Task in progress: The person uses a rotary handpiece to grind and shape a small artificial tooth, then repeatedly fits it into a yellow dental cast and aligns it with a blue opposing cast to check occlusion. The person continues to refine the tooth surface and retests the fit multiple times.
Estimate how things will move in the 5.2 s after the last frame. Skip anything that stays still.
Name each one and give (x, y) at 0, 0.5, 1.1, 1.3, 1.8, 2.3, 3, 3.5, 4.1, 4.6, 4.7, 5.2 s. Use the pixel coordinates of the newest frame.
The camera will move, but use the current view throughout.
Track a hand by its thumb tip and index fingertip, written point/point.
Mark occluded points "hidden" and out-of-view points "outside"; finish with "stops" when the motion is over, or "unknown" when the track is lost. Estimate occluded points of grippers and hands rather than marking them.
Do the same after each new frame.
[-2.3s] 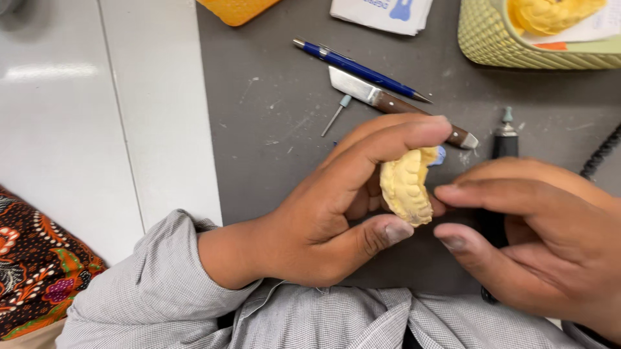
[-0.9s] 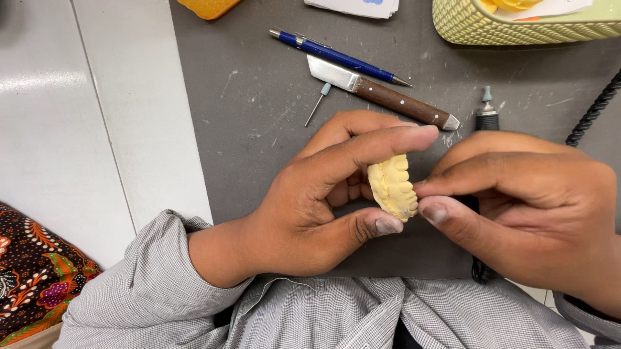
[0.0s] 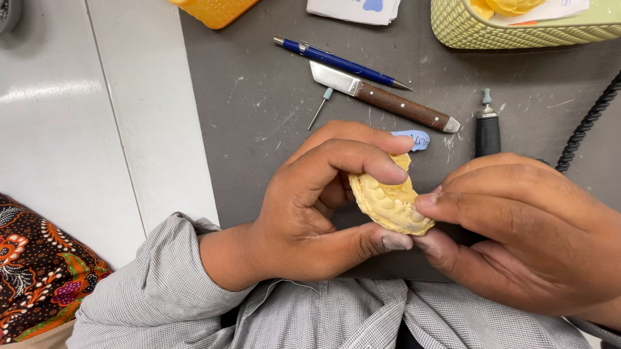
yellow dental cast: (388, 199) (389, 202) (391, 195) (405, 192) (425, 210) (426, 224) (426, 228) (426, 234) (392, 210) (390, 218) (389, 220) (372, 160)
small artificial tooth: (415, 215) (418, 217) (410, 223) (411, 226) (418, 226) hidden hidden hidden (418, 222) (419, 219) (442, 217) (453, 180)
left hand: (398, 241)/(391, 176) (396, 242)/(394, 178) (398, 243)/(384, 212) (393, 237)/(389, 209) (402, 251)/(405, 204) (403, 249)/(409, 226) (406, 257)/(410, 230) (401, 267)/(404, 211) (400, 268)/(407, 164) (407, 262)/(408, 168) (406, 260)/(408, 167) (379, 202)/(380, 124)
right hand: (424, 242)/(434, 202) (416, 237)/(431, 203) (431, 239)/(437, 192) (429, 259)/(424, 214) (428, 238)/(441, 219) (431, 256)/(440, 229) (431, 273)/(428, 235) (429, 263)/(436, 229) (422, 251)/(428, 204) (421, 243)/(428, 214) (443, 224)/(444, 212) (455, 146)/(450, 127)

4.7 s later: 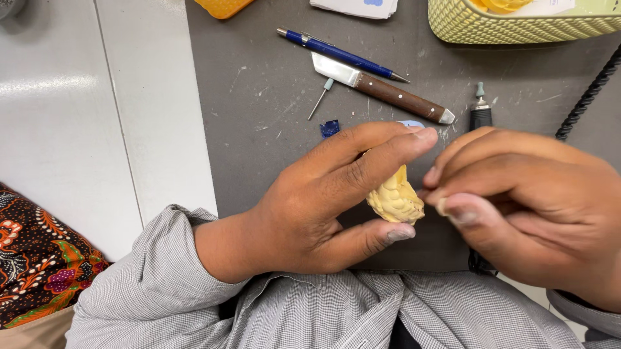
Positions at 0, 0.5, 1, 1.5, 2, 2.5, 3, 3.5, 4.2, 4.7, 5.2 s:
yellow dental cast: (394, 197) (378, 141) (349, 124) (315, 160) (313, 165) (354, 190) (369, 194) (375, 202) (378, 211) (379, 210) (382, 214)
small artificial tooth: (441, 206) (451, 171) (458, 141) (458, 144) (457, 146) stops
left hand: (409, 237)/(414, 145) (384, 181)/(386, 108) (363, 168)/(328, 110) (319, 188)/(323, 148) (310, 187)/(334, 136) (358, 207)/(371, 142) (373, 223)/(394, 154) (376, 225)/(404, 167) (374, 221)/(414, 187) (375, 230)/(410, 178) (379, 266)/(388, 164)
right hand: (443, 206)/(445, 194) (455, 135)/(450, 117) (472, 166)/(482, 132) (474, 155)/(488, 136) (454, 188)/(453, 170) (463, 173)/(471, 150) (436, 233)/(445, 214) (431, 238)/(431, 219) (428, 242)/(427, 221) (427, 246)/(431, 226) (461, 167)/(465, 141)

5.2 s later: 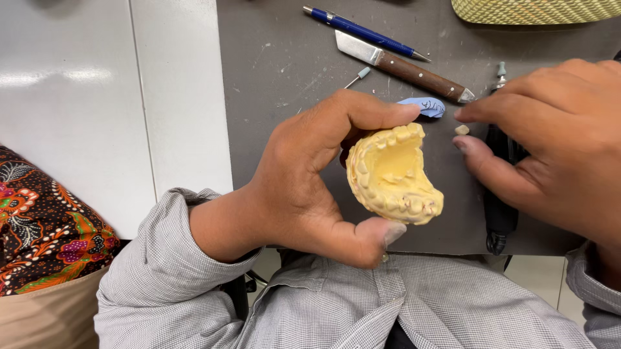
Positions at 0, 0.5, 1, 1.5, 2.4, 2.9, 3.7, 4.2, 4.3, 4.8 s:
yellow dental cast: (393, 174) (395, 168) (401, 172) (401, 179) (395, 166) (405, 172) (414, 197) (409, 185) (410, 185) (409, 174)
small artificial tooth: (462, 129) (465, 148) (468, 171) (434, 192) (467, 164) (423, 166) (422, 190) (431, 200) (431, 200) (428, 192)
left hand: (388, 228)/(401, 123) (392, 219)/(405, 122) (406, 219)/(404, 133) (402, 225)/(403, 141) (410, 196)/(387, 135) (410, 183)/(419, 204) (415, 213)/(413, 202) (420, 234)/(401, 156) (419, 234)/(398, 156) (416, 224)/(403, 138)
right hand: (467, 146)/(473, 117) (468, 143)/(463, 126) (486, 176)/(502, 127) (461, 202)/(464, 148) (478, 178)/(516, 126) (446, 174)/(479, 129) (438, 191)/(421, 156) (445, 215)/(467, 183) (444, 213)/(469, 180) (438, 208)/(461, 175)

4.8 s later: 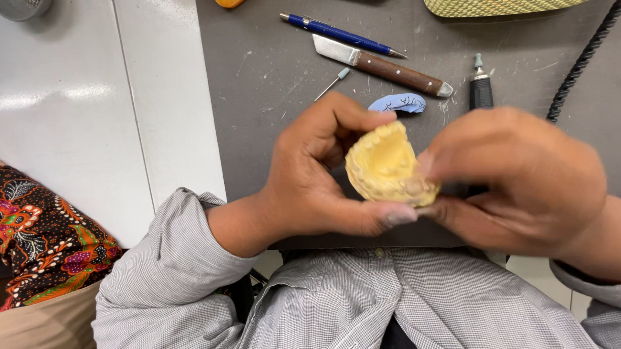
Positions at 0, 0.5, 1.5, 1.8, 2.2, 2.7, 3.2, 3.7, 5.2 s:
yellow dental cast: (388, 167) (295, 50) (365, 121) (378, 133) (369, 137) (379, 137) (347, 117) (313, 110) (347, 191)
small artificial tooth: (414, 186) (321, 73) hidden hidden hidden hidden hidden hidden hidden
blue dental cast: (393, 104) (393, 104) (393, 104) (393, 104) (393, 104) (393, 104) (404, 115) (477, 81) (390, 186)
red and blue articulating paper: (338, 122) (338, 122) (523, 31) (432, 141) (395, 151) (385, 160) (348, 137) (336, 140) (357, 214)
left hand: (397, 214)/(381, 134) (294, 101)/(275, 13) (309, 106)/(375, 57) (342, 99)/(403, 79) (329, 113)/(385, 108) (357, 148)/(388, 111) (320, 133)/(350, 82) (305, 148)/(308, 84) (355, 241)/(380, 130)
right hand: (420, 199)/(435, 164) (402, 169)/(397, 131) (541, 64)/(588, 35) (478, 158)/(500, 148) (439, 174)/(435, 169) (438, 188)/(428, 176) (422, 152)/(429, 97) (419, 155)/outside (377, 251)/(412, 152)

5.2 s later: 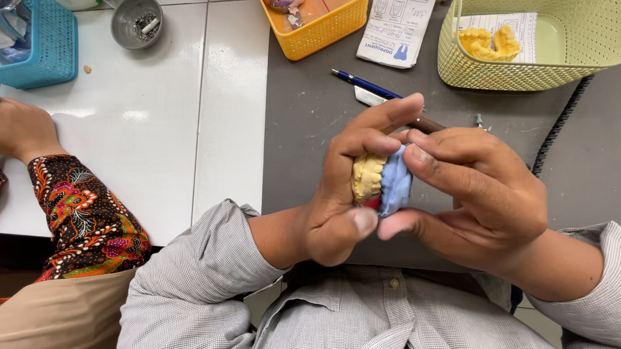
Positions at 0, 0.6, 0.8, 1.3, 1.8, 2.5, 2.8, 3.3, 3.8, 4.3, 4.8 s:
yellow dental cast: (368, 178) (352, 154) (363, 194) (399, 172) (401, 152) (399, 133) (401, 131) (395, 130) (400, 123) (386, 85) (383, 108)
blue dental cast: (395, 181) (372, 164) (377, 221) (396, 199) (386, 172) (386, 154) (384, 151) (382, 150) (393, 144) (394, 98) (409, 115)
red and blue articulating paper: (372, 203) (335, 176) (337, 231) (359, 193) (367, 171) (376, 158) (376, 154) (371, 156) (376, 151) (376, 116) (388, 137)
left hand: (370, 212)/(390, 143) (381, 195)/(388, 128) (375, 257)/(383, 168) (384, 239)/(411, 136) (396, 203)/(400, 128) (402, 176)/(390, 106) (402, 175)/(389, 106) (388, 170)/(383, 113) (399, 161)/(388, 104) (407, 109)/(395, 76) (369, 142)/(377, 92)
right hand: (384, 233)/(409, 157) (399, 186)/(409, 141) (406, 234)/(417, 162) (421, 217)/(433, 145) (412, 190)/(432, 123) (424, 190)/(429, 124) (422, 191)/(428, 123) (422, 197)/(426, 127) (428, 173)/(442, 115) (401, 142)/(426, 95) (399, 162)/(431, 92)

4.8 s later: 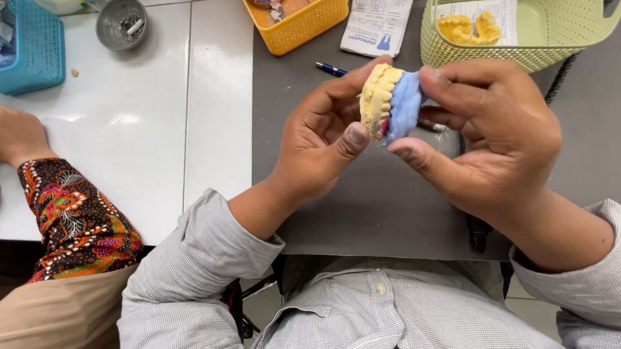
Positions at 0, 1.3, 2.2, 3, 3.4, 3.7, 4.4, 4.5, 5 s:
yellow dental cast: (378, 99) (380, 141) (375, 141) (375, 146) (372, 144) (373, 147) (369, 155) stops
blue dental cast: (405, 107) (409, 146) (408, 151) (403, 154) (402, 149) (403, 154) (402, 162) stops
red and blue articulating paper: (384, 127) (393, 171) (391, 171) (389, 177) (389, 174) (388, 178) (388, 185) stops
left hand: (365, 132)/(372, 83) (374, 181)/(364, 113) (367, 182)/(363, 112) (365, 191)/(362, 120) (368, 186)/(362, 120) (371, 193)/(360, 121) (365, 197)/(360, 126) stops
right hand: (395, 150)/(425, 79) (402, 193)/(425, 114) (396, 195)/(426, 120) (392, 198)/(420, 127) (394, 190)/(418, 121) (394, 194)/(419, 129) (390, 205)/(420, 134) (390, 208)/(420, 137) (388, 204)/(419, 131)

